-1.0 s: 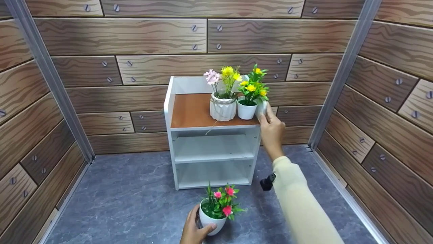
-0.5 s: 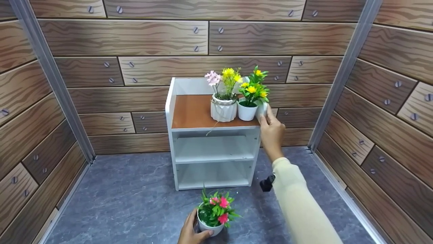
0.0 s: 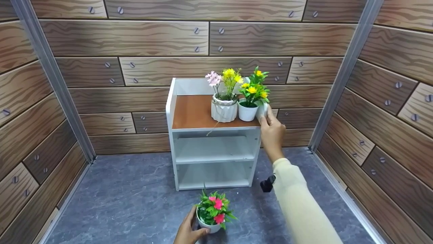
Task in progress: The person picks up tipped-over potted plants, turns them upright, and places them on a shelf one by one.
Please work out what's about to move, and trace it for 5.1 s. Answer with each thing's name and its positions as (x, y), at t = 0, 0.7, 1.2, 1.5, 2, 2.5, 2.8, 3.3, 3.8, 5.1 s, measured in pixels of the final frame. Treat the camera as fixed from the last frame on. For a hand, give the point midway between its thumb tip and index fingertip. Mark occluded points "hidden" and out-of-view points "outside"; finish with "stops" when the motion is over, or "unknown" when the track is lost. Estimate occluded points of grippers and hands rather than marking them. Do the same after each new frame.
white pot with bright pink flowers: (212, 213) (212, 210) (212, 207) (213, 207) (213, 206) (212, 201) (211, 195) (205, 177) (199, 145) (197, 105)
left hand: (210, 216) (209, 213) (212, 209) (213, 207) (214, 208) (213, 202) (212, 196) (206, 178) (199, 150) (200, 111)

